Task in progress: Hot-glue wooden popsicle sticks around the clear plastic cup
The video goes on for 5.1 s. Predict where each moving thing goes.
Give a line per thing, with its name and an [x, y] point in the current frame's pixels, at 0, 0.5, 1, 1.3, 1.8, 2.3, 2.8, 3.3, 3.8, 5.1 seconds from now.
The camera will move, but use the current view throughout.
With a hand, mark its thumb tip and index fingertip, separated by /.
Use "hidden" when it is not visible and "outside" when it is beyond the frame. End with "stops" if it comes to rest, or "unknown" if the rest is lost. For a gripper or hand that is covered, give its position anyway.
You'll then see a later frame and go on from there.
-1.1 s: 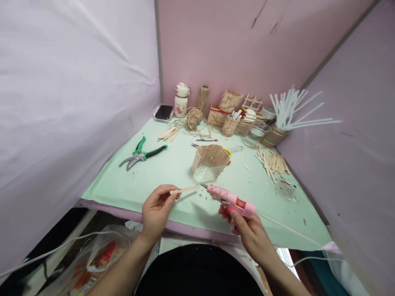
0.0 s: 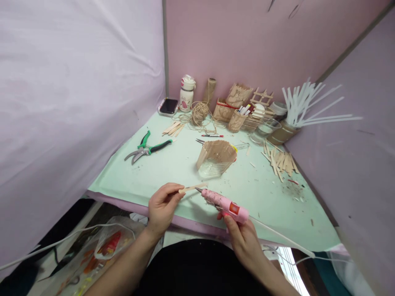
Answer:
wooden popsicle stick: [193, 188] [194, 188] [194, 188] [194, 189] [194, 189] [194, 190] [195, 190] [198, 193] stops
pink hot glue gun: [225, 206] [224, 205] [225, 205] [230, 204] [231, 203] [232, 202] [239, 200] [233, 207] stops
left hand: [183, 192]/[183, 188] [183, 192]/[184, 189] [183, 192]/[184, 189] [183, 191]/[183, 189] [183, 192]/[184, 190] [184, 192]/[185, 191] [184, 193]/[186, 192] [189, 201]/[194, 198] [190, 204]/[198, 200] [190, 205]/[197, 201]
right hand: [226, 213]/[213, 213] [224, 212]/[215, 221] [226, 211]/[219, 223] [230, 209]/[224, 222] [231, 208]/[220, 209] [231, 206]/[220, 203] [236, 205]/[224, 194] [234, 210]/[225, 219] [235, 208]/[227, 222] [234, 206]/[228, 220]

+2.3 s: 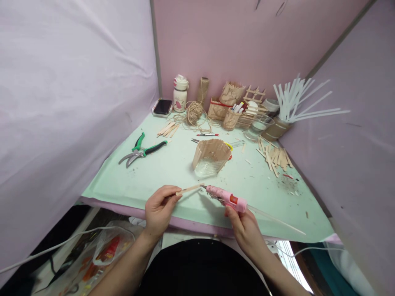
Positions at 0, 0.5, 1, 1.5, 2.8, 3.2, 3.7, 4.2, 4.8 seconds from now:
wooden popsicle stick: [189, 190] [191, 190] [194, 193] [196, 194] stops
left hand: [179, 193]/[180, 191] [180, 194]/[181, 193] [185, 201]/[190, 198] [186, 205]/[193, 200] stops
right hand: [227, 204]/[216, 201] [231, 203]/[220, 193] [230, 207]/[221, 218] [230, 206]/[223, 220] [230, 204]/[224, 218] [229, 202]/[224, 218] [231, 199]/[226, 214] [231, 197]/[226, 212] [232, 195]/[228, 210]

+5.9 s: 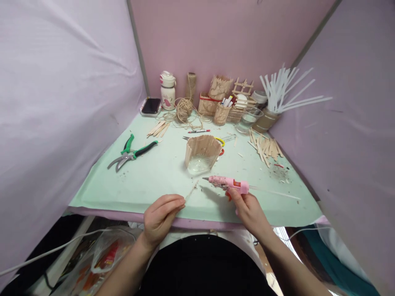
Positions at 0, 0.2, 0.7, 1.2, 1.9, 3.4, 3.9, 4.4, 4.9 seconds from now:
wooden popsicle stick: [190, 193] [189, 192] [189, 190] [192, 188] [206, 178] [200, 168] stops
pink hot glue gun: [229, 185] [251, 181] [258, 194] [241, 184] stops
left hand: [180, 206]/[185, 202] [179, 202]/[182, 199] [186, 194]/[188, 193] [191, 188]/[194, 185] [186, 154]/[188, 157] [192, 159]/[194, 163] stops
right hand: [231, 187]/[228, 200] [249, 188]/[249, 192] [247, 193]/[250, 187] [194, 188]/[195, 192] [219, 176]/[220, 180] [206, 161]/[210, 165] [206, 158]/[210, 164] stops

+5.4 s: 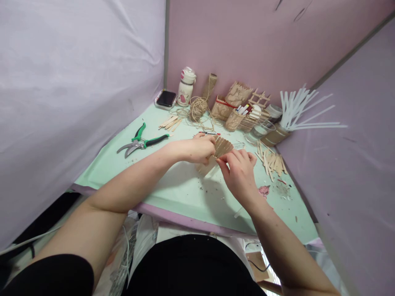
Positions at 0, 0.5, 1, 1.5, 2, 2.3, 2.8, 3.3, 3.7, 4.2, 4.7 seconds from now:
left hand: [204, 160]/[205, 163] [205, 160]/[204, 163] [211, 164]/[206, 166] [210, 163]/[204, 167] [208, 162]/[205, 167] [209, 162]/[205, 167] [206, 163]/[206, 166] [207, 165]/[207, 165] [207, 164]/[208, 166] [208, 166]/[208, 166] [207, 163]/[221, 151]
right hand: [218, 158]/[220, 163] [218, 158]/[220, 163] [219, 159]/[219, 164] [212, 172]/[219, 152] [212, 171]/[214, 158] [211, 171]/[214, 159] [210, 173]/[215, 158] [210, 173]/[215, 160] [212, 170]/[215, 161] [213, 168]/[214, 161] [222, 168]/[219, 158]

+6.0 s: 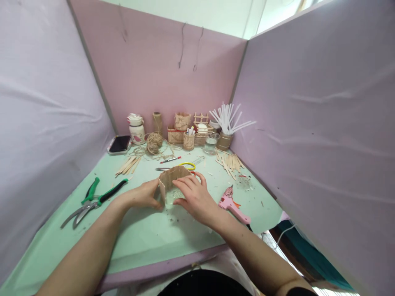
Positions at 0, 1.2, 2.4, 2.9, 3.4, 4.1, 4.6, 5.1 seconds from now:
clear plastic cup lined with popsicle sticks: [174, 187] [180, 176] [174, 177] stops
wooden popsicle stick: hidden hidden hidden hidden hidden [212, 162] [166, 200] [165, 196]
left hand: [162, 207]/[169, 185] [171, 200]/[167, 166] [174, 192]/[167, 169] unknown
right hand: [174, 198]/[173, 183] [182, 178]/[180, 174] [200, 172]/[194, 164] [229, 171]/[231, 169] [228, 166]/[230, 163] [214, 173]/[215, 173] [172, 209]/[178, 215] [181, 208]/[178, 208]

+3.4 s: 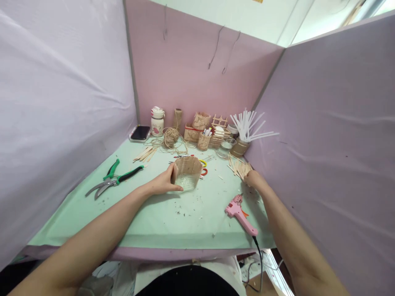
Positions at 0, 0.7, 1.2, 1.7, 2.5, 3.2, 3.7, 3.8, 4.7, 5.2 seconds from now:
pink hot glue gun: [237, 211] [237, 211] [237, 211] [237, 211] [232, 209] [238, 203] [202, 205] [198, 205] [195, 203] [195, 203]
wooden popsicle stick: hidden [228, 164] [180, 191] [180, 187] [179, 188] [161, 184] [170, 197] stops
left hand: [184, 189]/[183, 161] [169, 162]/[169, 157] [179, 186]/[180, 186] [174, 180]/[177, 179] [174, 180]/[174, 176] [156, 176]/[157, 172] [165, 196]/[168, 193] stops
right hand: [240, 172]/[243, 170] [229, 176]/[229, 176] [185, 201]/[188, 208] [193, 202]/[189, 202] [227, 211]/[233, 213] [236, 208]/[241, 213] [203, 209]/[200, 219] [200, 208]/[197, 218] [198, 203]/[197, 220] [197, 202]/[198, 220]

